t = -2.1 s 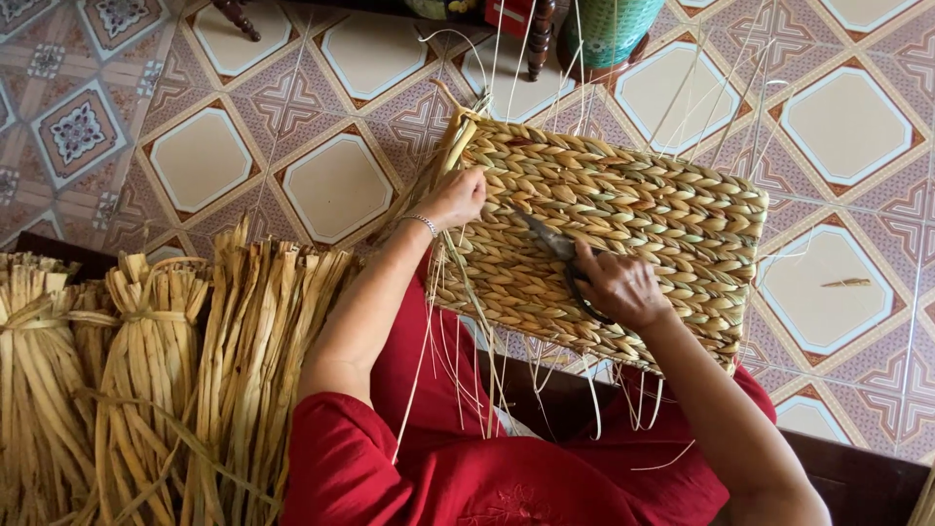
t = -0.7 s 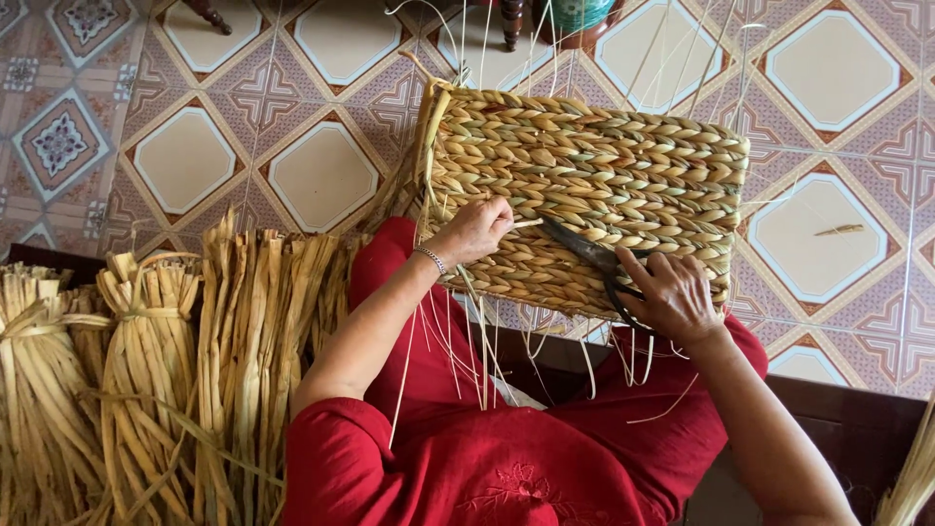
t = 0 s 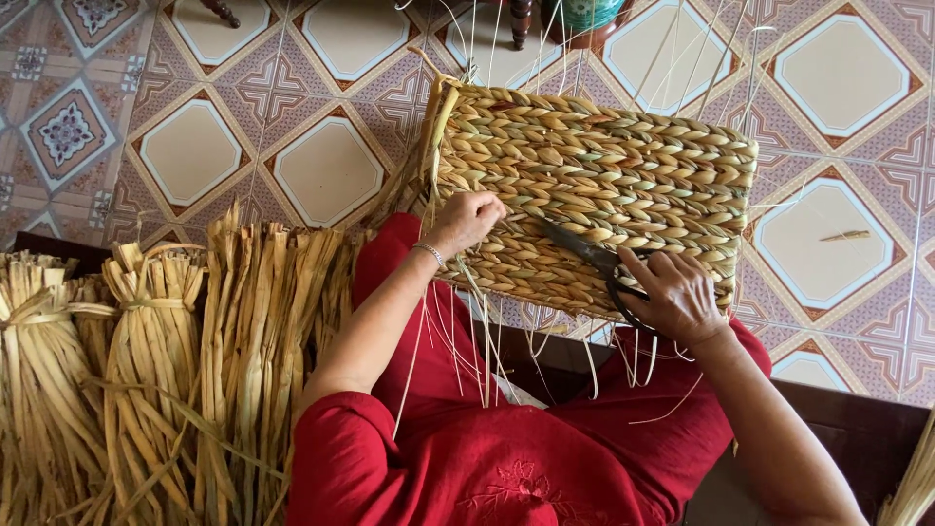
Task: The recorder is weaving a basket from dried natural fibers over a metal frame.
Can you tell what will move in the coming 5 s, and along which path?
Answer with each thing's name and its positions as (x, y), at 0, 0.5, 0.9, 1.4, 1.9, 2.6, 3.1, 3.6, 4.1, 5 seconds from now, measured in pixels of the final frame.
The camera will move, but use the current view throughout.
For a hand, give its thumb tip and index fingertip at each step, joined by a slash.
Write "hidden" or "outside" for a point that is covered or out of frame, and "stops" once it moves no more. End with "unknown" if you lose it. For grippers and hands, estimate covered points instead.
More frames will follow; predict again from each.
large black scissors: (605, 262) (585, 253) (599, 260) (575, 273) (556, 280) (544, 351) (638, 303) (559, 292) (563, 285) (618, 289)
left hand: (497, 208)/(497, 218) (515, 217)/(509, 224) (468, 197)/(465, 208) (414, 190)/(411, 198) (418, 201)/(408, 188) (377, 209)/(388, 171) (483, 250)/(485, 250) (466, 238)/(464, 244) (460, 220)/(455, 228) (449, 223)/(443, 223)
right hand: (622, 293)/(621, 247) (601, 280)/(599, 235) (611, 285)/(612, 245) (592, 297)/(589, 256) (571, 302)/(562, 259) (567, 378)/(558, 333) (642, 340)/(659, 294) (575, 322)/(573, 277) (575, 310)/(574, 270) (628, 321)/(636, 282)

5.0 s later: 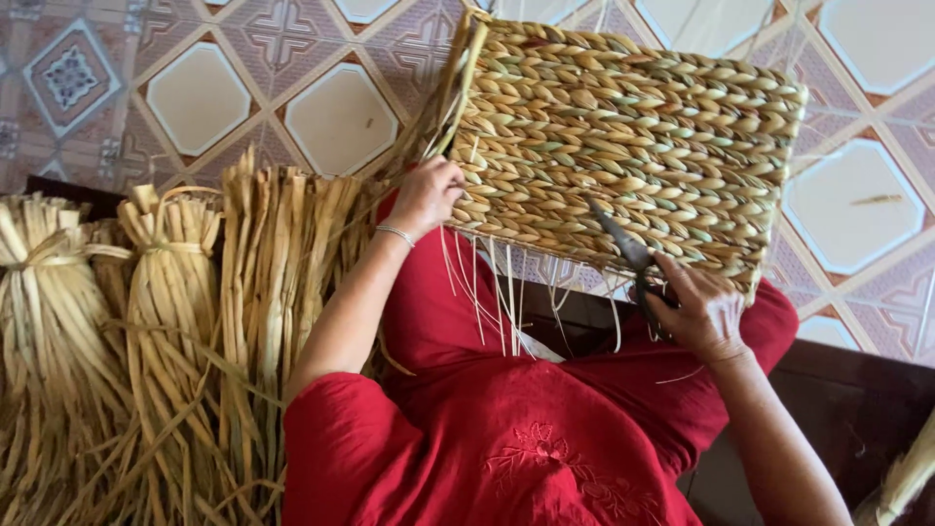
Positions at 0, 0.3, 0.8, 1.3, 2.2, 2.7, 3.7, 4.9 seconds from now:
woven basket on yellow metal frame: (625, 156) (627, 157) (623, 157) (629, 159) (634, 160) (631, 162) (640, 178) (634, 179)
large black scissors: (638, 260) (692, 274) (746, 303) (749, 315) (655, 303) (658, 304) (655, 198) (647, 191)
left hand: (465, 189)/(459, 189) (462, 185)/(450, 172) (461, 178)/(450, 162) (551, 226)/(553, 221) (564, 233)/(577, 230) (566, 212)/(558, 218) (535, 24)/(533, 37) (521, 21)/(528, 13)
right hand: (648, 293)/(659, 253) (696, 308)/(713, 269) (742, 336)/(770, 301) (741, 348)/(772, 315) (668, 337)/(679, 291) (664, 341)/(680, 297) (660, 235)/(676, 191) (650, 227)/(665, 181)

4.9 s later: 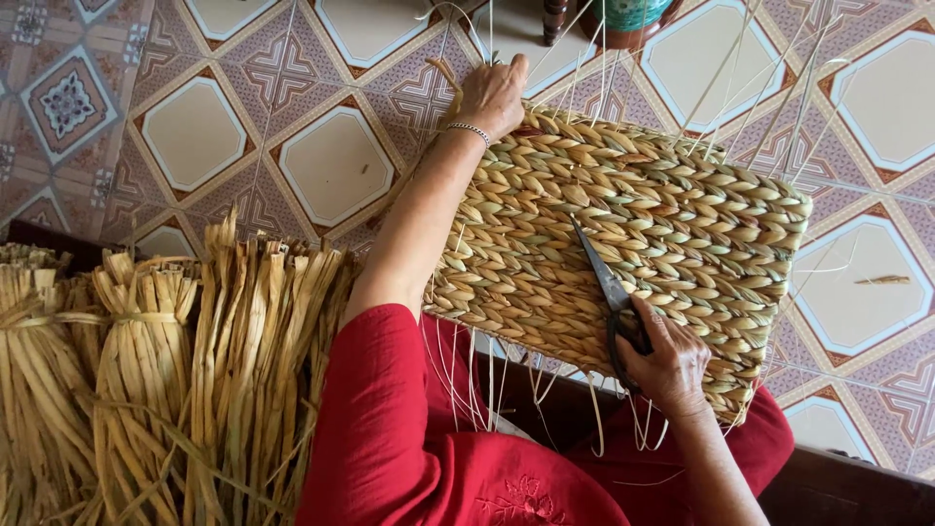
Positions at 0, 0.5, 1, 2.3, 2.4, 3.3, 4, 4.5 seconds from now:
woven basket on yellow metal frame: (614, 256) (621, 255) (615, 257) (618, 261) (615, 261) (620, 253) (638, 265) (638, 265)
large black scissors: (617, 300) (618, 298) (617, 300) (617, 300) (616, 303) (818, 350) (906, 477) (749, 429)
left hand: (505, 87)/(513, 81) (507, 85)/(515, 69) (500, 95)/(485, 98) (513, 55)/(496, 64) (514, 75)/(494, 94) (443, 161)/(440, 149) (341, 168)/(342, 153) (579, 312)/(580, 310)
right hand: (617, 336)/(635, 294) (618, 335)/(637, 293) (617, 337)/(636, 297) (618, 338)/(637, 297) (619, 339)/(637, 298) (799, 364)/(800, 357) (862, 482)/(886, 482) (726, 456)/(777, 436)

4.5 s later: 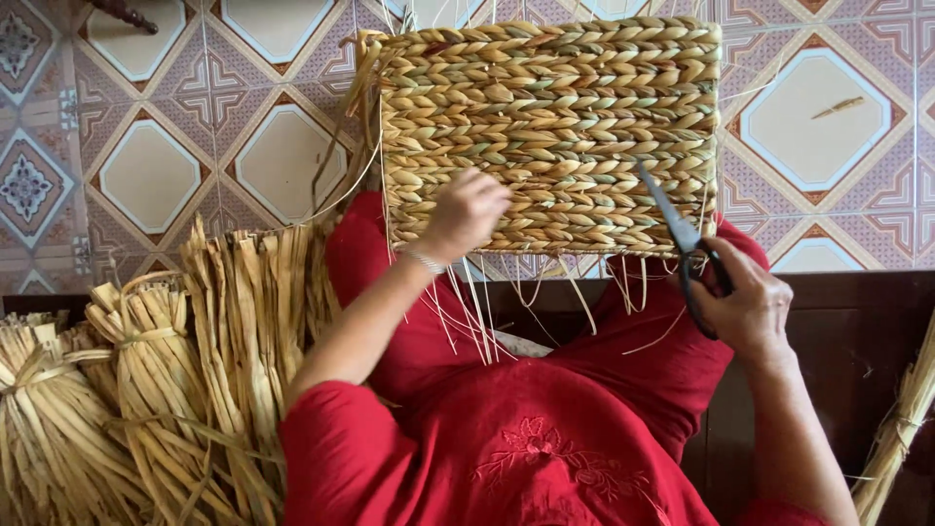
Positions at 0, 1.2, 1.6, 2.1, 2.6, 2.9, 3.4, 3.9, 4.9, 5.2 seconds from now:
woven basket on yellow metal frame: (549, 140) (543, 133) (535, 143) (528, 133) outside (556, 146) (582, 230) (558, 192) (570, 190) (574, 191)
large black scissors: (687, 241) (727, 183) (736, 111) (721, 94) outside (889, 100) (852, 256) (839, 220) (738, 358) (731, 359)
left hand: (509, 202)/(508, 198) (378, 140)/(362, 133) (376, 116)/(367, 134) (362, 107)/(356, 120) outside (315, 140)/(303, 86) (395, 233)/(368, 176) (257, 210)/(255, 199) (650, 262)/(664, 246) (643, 252)/(646, 243)
right hand: (677, 274)/(711, 235) (711, 200)/(736, 183) (718, 117)/(743, 109) (715, 94)/(719, 92) outside (809, 169)/(844, 121) (765, 267)/(781, 239) (756, 251)/(792, 230) (724, 400)/(766, 356) (716, 398)/(753, 357)

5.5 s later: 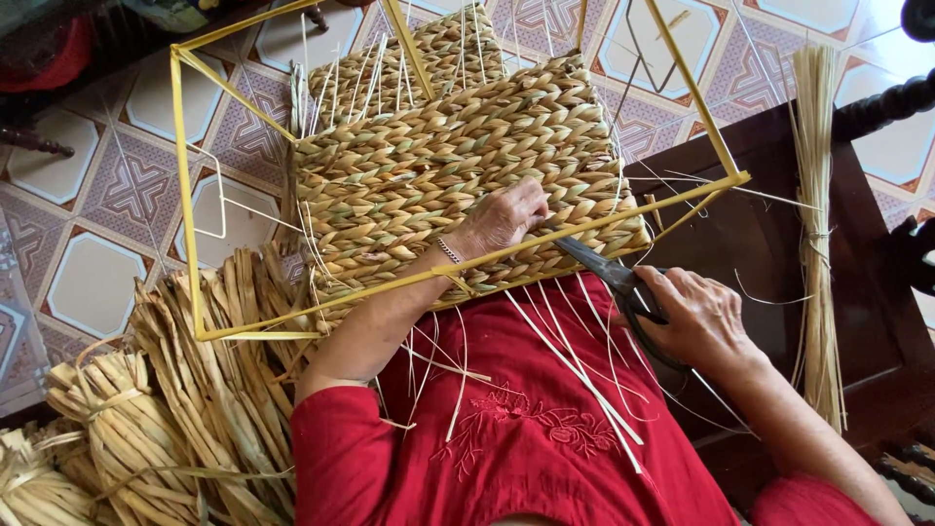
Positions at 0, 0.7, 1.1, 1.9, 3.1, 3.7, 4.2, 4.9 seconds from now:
woven basket on yellow metal frame: (465, 187) (460, 189) (463, 186) (458, 193) (462, 191) (462, 191) (458, 210) (453, 207)
large black scissors: (619, 281) (605, 278) (623, 271) (594, 266) (582, 281) (617, 278) (633, 263) (588, 252)
left hand: (541, 223)/(540, 213) (541, 224)/(536, 217) (504, 207)/(509, 203) (521, 215)/(517, 218) (518, 231)/(511, 227) (514, 215)/(514, 209) (586, 179)/(589, 169) (464, 136)/(468, 140)
right hand: (622, 315)/(637, 271) (611, 311)/(622, 267) (619, 318)/(643, 264) (617, 308)/(619, 256) (592, 320)/(600, 268) (620, 321)/(635, 270) (649, 280)/(633, 294) (610, 272)/(612, 302)

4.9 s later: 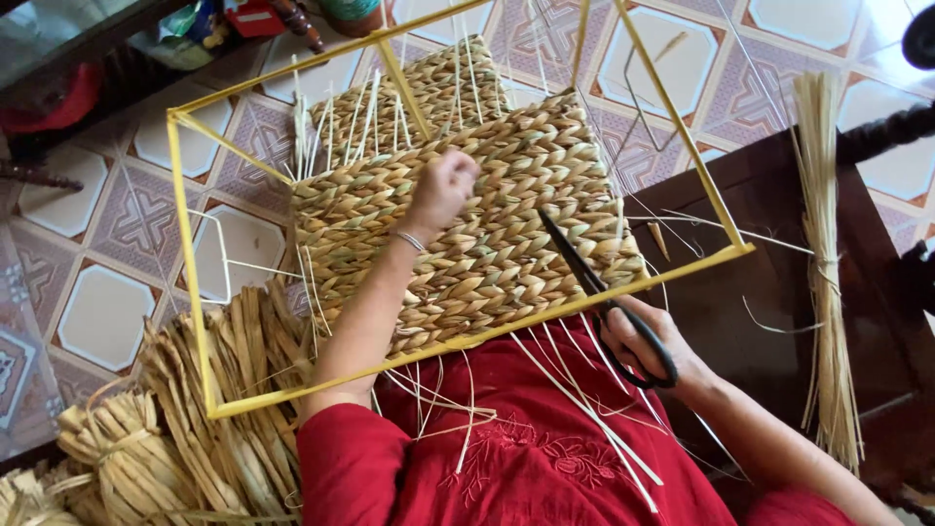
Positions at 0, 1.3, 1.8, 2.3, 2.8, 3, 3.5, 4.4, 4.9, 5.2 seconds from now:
woven basket on yellow metal frame: (460, 237) (464, 243) (462, 245) (464, 245) (469, 255) (469, 257) (464, 259) (468, 257) (462, 260) (462, 264)
large black scissors: (593, 286) (515, 221) (512, 223) (567, 214) (584, 202) (589, 200) (588, 192) (571, 223) stops
left hand: (472, 168)/(475, 172) (481, 144)/(479, 144) (479, 151)/(477, 152) (478, 139)/(481, 134) (562, 136)/(559, 131) (579, 137)/(569, 138) (566, 134)/(562, 139) (511, 144)/(516, 140) (523, 159)/(516, 154) (521, 160)/(517, 154)
right hand: (616, 309)/(617, 337) (559, 203)/(494, 239) (546, 211)/(494, 240) (601, 216)/(539, 228) (632, 205)/(557, 214) (637, 204)/(561, 211) (632, 196)/(563, 202) (610, 222)/(543, 235) (589, 220)/(551, 232) (584, 228)/(558, 248)

